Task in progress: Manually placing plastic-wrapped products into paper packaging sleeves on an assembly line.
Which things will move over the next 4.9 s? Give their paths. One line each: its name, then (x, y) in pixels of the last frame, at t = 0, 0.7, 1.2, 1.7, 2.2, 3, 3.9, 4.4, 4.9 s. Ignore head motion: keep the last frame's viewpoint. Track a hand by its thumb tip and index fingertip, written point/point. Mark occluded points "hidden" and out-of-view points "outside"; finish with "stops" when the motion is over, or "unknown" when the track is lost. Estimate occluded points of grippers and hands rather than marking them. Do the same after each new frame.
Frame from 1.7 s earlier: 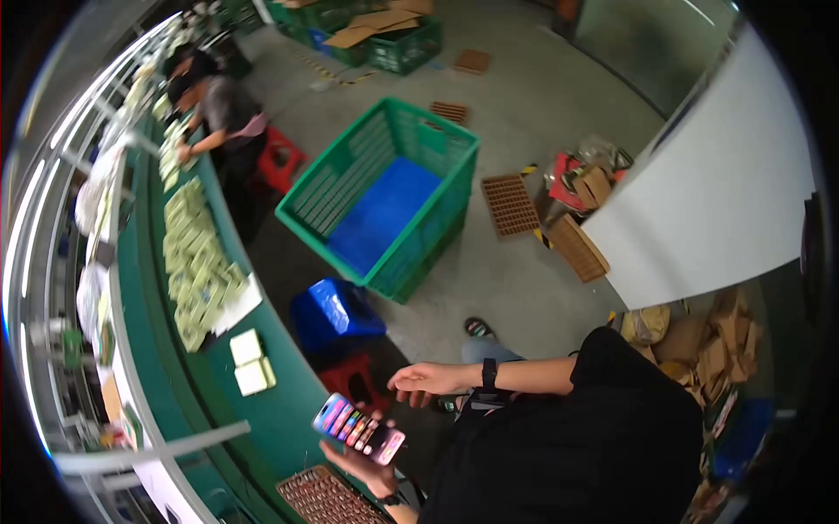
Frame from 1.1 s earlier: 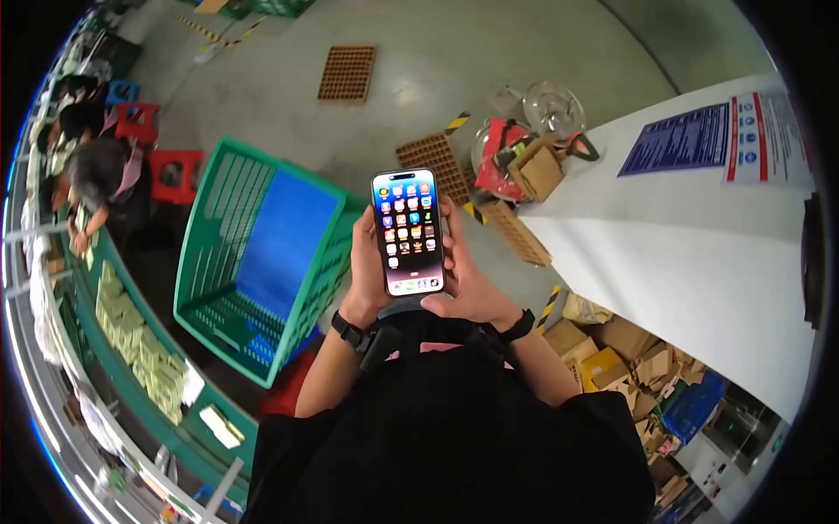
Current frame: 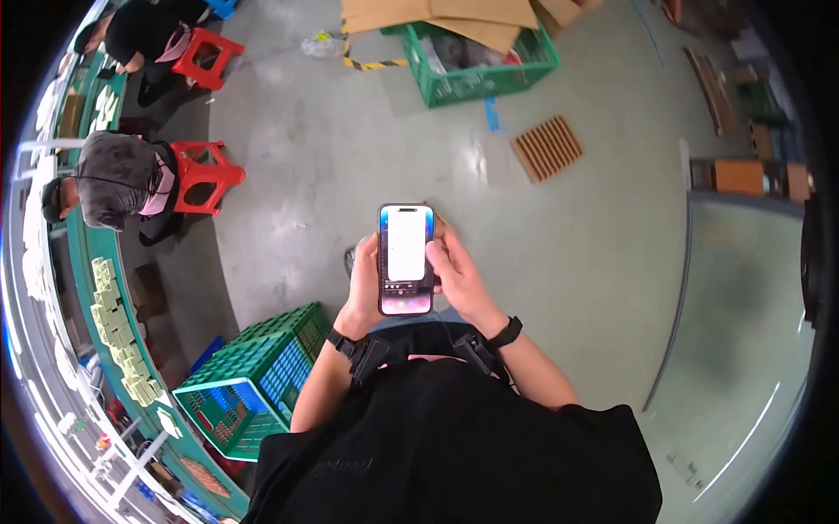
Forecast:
smartphone: (405, 258) outside outside outside outside hidden hidden hidden hidden
left hand: (376, 230)/(427, 231) outside outside outside outside unknown
right hand: (421, 265)/(423, 234) outside outside outside outside unknown

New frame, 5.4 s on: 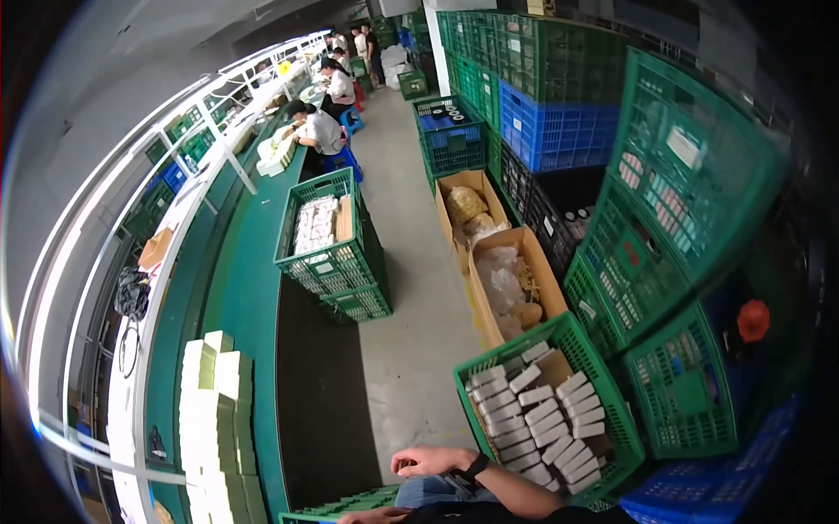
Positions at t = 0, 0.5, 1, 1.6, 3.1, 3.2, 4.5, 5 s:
left hand: (403, 521)/(405, 519) (370, 359)/(373, 367) (378, 244)/(382, 249) (380, 174)/(380, 176) (372, 93)/(374, 95) (372, 91)/(375, 93) (375, 65)/(375, 66) (369, 60)/(371, 60)
right hand: (403, 479)/(398, 476) (381, 349)/(387, 357) (391, 227)/(391, 239) (399, 169)/(402, 175) (381, 88)/(382, 92) (382, 87)/(383, 91) (385, 61)/(385, 63) (378, 56)/(378, 57)

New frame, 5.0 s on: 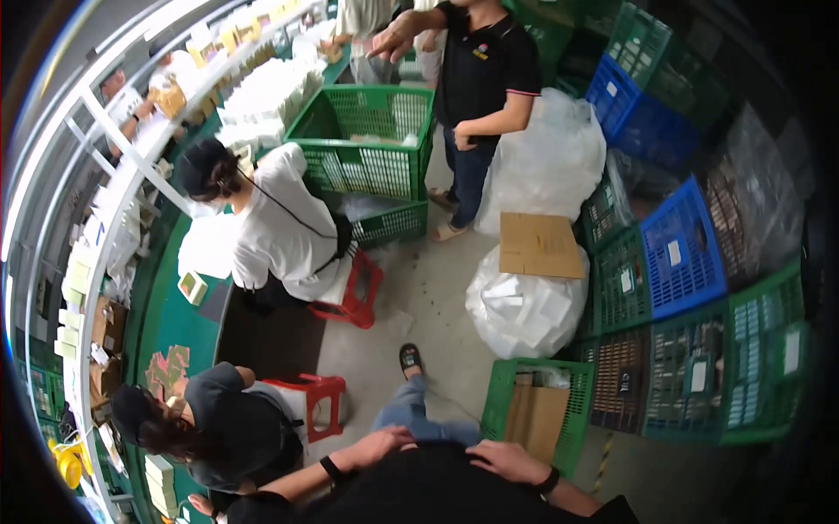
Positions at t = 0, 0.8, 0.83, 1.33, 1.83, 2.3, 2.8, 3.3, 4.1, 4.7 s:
left hand: (407, 452)/(414, 441) (401, 322)/(396, 322) (403, 317)/(398, 316) (457, 270)/(453, 272) (437, 277)/(432, 281) (416, 267)/(418, 275) (287, 306)/(301, 305) (299, 268)/(311, 275) (390, 401)/(401, 408) (490, 377)/(491, 402)
right hand: (471, 461)/(470, 451) (480, 296)/(493, 299) (491, 295)/(504, 300) (514, 274)/(507, 280) (448, 264)/(448, 272) (445, 243)/(447, 255) (529, 202)/(530, 210) (518, 191)/(520, 206) (528, 279)/(530, 295) (507, 382)/(519, 391)

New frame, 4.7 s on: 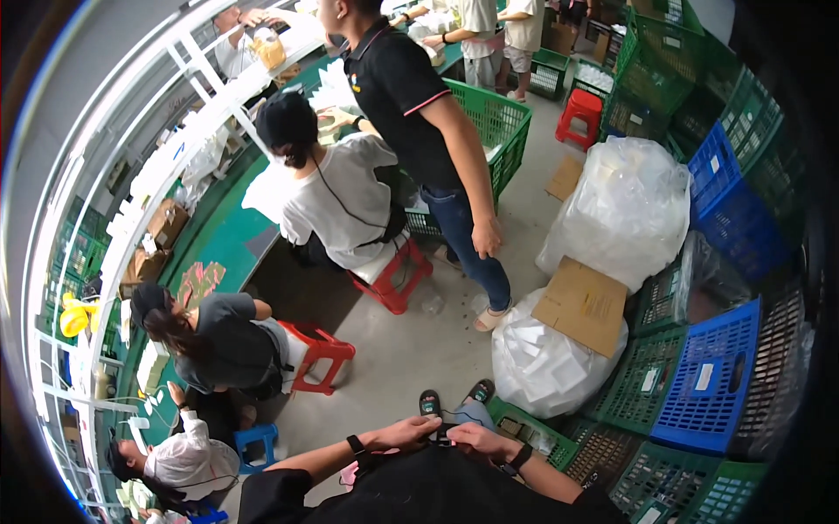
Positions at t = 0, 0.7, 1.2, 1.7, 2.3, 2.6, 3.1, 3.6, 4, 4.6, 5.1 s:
left hand: (438, 419)/(428, 439) (486, 391)/(477, 411) (503, 371)/(492, 398) (513, 364)/(499, 393) (510, 265)/(498, 289) (519, 201)/(508, 225) (550, 141)/(549, 149) (567, 107)/(564, 109) (553, 79)/(551, 81) (546, 52)/(541, 54) (548, 53)/(547, 55)
right hand: (448, 431)/(455, 444) (494, 396)/(499, 409) (512, 383)/(519, 400) (513, 374)/(515, 396) (503, 268)/(510, 297) (532, 220)/(529, 230) (566, 153)/(563, 160) (595, 129)/(595, 134) (603, 116)/(605, 121) (586, 75)/(580, 78) (581, 62)/(574, 67)

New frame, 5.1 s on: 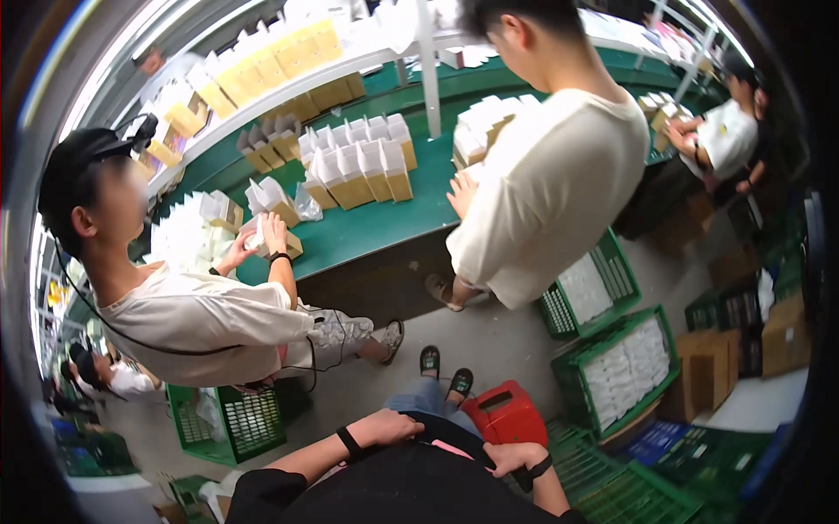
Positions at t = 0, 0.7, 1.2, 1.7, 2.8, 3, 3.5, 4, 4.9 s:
left hand: (412, 437)/(415, 432) (411, 375)/(416, 373) (410, 361)/(413, 360) (415, 360)/(418, 360) (420, 364)/(424, 362) (422, 365)/(424, 364) (425, 364)/(430, 363) (445, 380)/(448, 378) (499, 370)/(499, 365)
right hand: (492, 477)/(489, 457) (520, 390)/(495, 363) (523, 372)/(500, 353) (531, 370)/(503, 353) (554, 393)/(527, 375) (556, 386)/(529, 369) (547, 363)/(519, 352) (554, 371)/(518, 355) (596, 381)/(560, 364)

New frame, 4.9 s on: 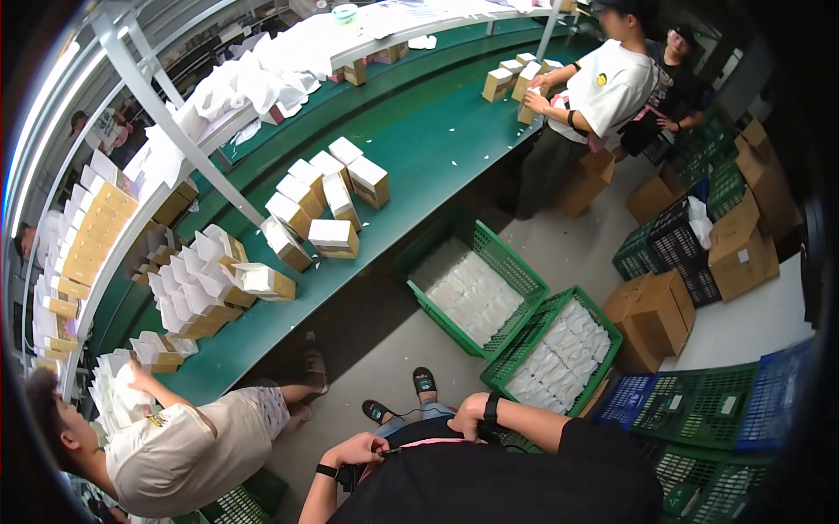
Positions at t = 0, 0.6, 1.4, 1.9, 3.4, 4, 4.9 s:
left hand: (380, 461)/(379, 456) (367, 464)/(368, 462) (381, 477)/(379, 475) (340, 477)/(339, 476) (300, 391)/(303, 388) (239, 314)/(240, 305) (257, 285)/(251, 286)
right hand: (486, 439)/(452, 423) (473, 436)/(450, 431) (464, 434)/(447, 424) (427, 431)/(403, 424) (129, 197)/(122, 199) (213, 236)/(227, 227) (235, 261)/(243, 270)

